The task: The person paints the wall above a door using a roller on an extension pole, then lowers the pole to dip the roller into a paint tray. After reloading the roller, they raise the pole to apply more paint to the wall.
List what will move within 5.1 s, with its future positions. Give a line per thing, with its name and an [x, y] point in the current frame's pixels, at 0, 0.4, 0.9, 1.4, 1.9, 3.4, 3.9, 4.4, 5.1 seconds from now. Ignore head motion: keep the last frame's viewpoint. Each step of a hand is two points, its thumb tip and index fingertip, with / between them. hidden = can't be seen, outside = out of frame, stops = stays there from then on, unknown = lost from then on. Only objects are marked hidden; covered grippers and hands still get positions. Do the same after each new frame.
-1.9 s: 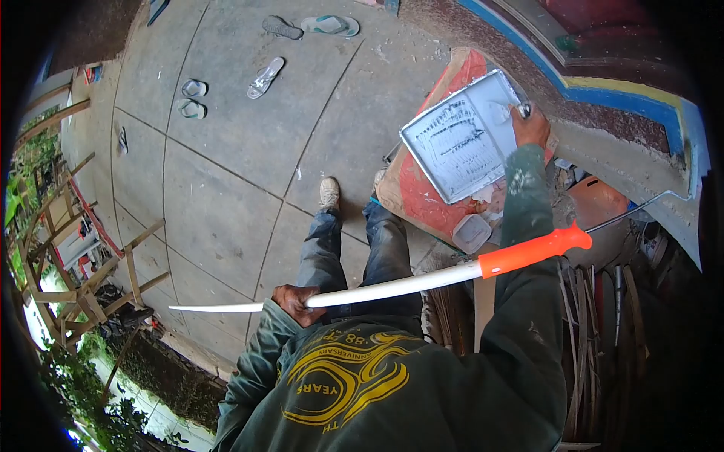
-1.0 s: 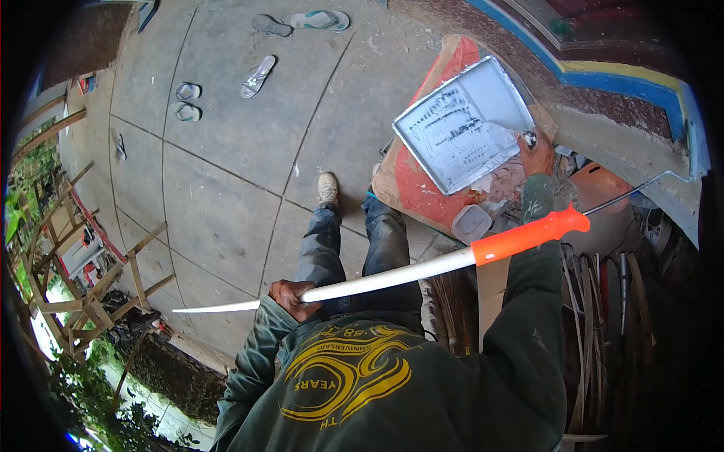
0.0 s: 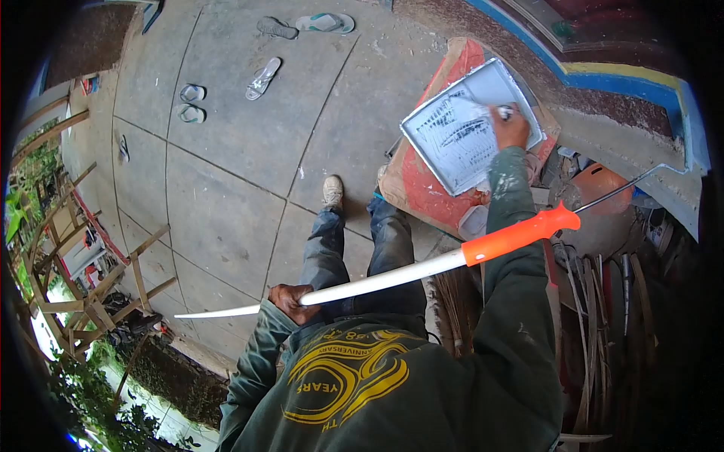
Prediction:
paint roller with orange handle on white extension pole: [382, 280] [365, 277] [326, 268] [300, 293] [285, 354] [247, 356] [251, 346] stops
small paintbrush: [490, 110] [499, 178] [461, 178] [464, 172] stops
left hand: [317, 306]/[308, 304] [302, 306]/[297, 304] [274, 302]/[272, 301] [266, 309]/[263, 303] [258, 368]/[250, 364] [221, 386]/[215, 383] stops
right hand: [490, 109]/[505, 109] [488, 191]/[505, 192] [450, 202]/[464, 202] [351, 288]/[332, 267] [359, 329]/[344, 316] [343, 285]/[332, 280] [337, 261]/[336, 257] [342, 257]/[341, 252] [335, 262]/[338, 256]

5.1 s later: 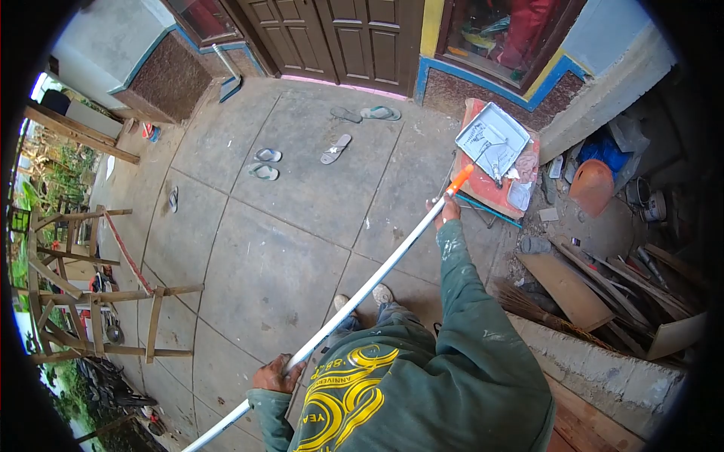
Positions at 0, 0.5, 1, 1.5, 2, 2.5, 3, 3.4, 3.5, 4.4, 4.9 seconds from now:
paint roller with orange handle on white extension pole: [368, 287] [349, 308] [352, 309] [371, 285] [369, 292] [353, 313] [367, 295] [368, 296] [376, 285] [355, 313] [363, 301]
left hand: [302, 366]/[289, 363] [284, 389]/[273, 387] [289, 387]/[277, 383] [306, 362]/[295, 358] [304, 369]/[295, 366] [288, 392]/[279, 389] [300, 377]/[289, 374] [301, 377]/[291, 375] [307, 368]/[296, 367] [291, 389]/[283, 387] [299, 379]/[290, 378]
right hand: [444, 195]/[444, 194] [430, 208]/[430, 207] [432, 208]/[431, 208] [450, 191]/[447, 189] [448, 200]/[445, 199] [434, 214]/[433, 213] [442, 202]/[441, 202] [444, 202]/[440, 203] [450, 196]/[446, 197] [434, 214]/[432, 215] [441, 207]/[435, 209]

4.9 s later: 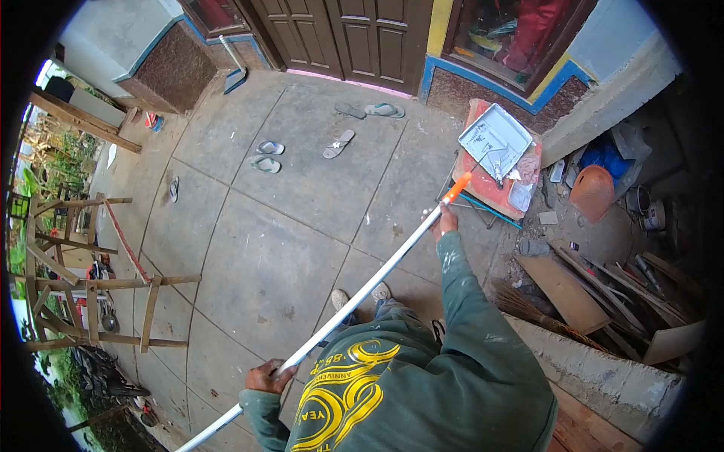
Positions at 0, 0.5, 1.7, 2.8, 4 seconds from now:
paint roller with orange handle on white extension pole: [362, 294] [377, 281] [360, 300] [347, 307] [354, 297]
left hand: [295, 370]/[285, 369] [312, 356]/[301, 352] [291, 377]/[280, 375] [273, 385]/[265, 384] [283, 373]/[275, 372]
right hand: [443, 203]/[436, 205] [454, 191]/[449, 193] [442, 205]/[439, 206] [432, 211]/[428, 212] [437, 203]/[433, 204]

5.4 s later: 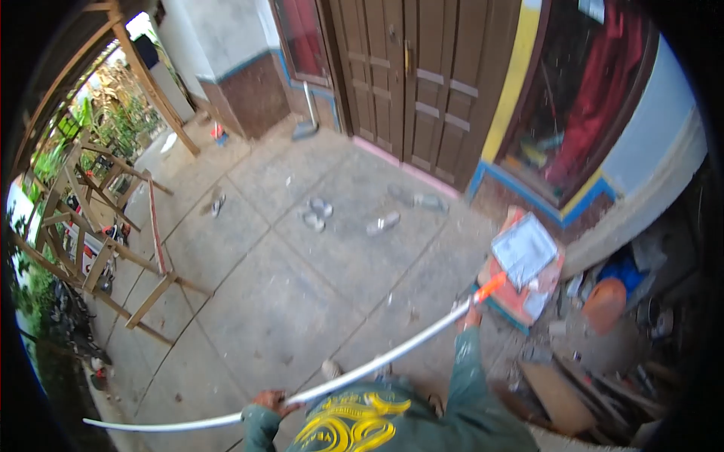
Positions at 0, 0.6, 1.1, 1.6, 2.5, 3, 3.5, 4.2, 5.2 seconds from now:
paint roller with orange handle on white extension pole: [379, 363] [334, 349] [276, 325] [181, 243] [231, 88] [260, 49] [238, 16] [199, 16] outside

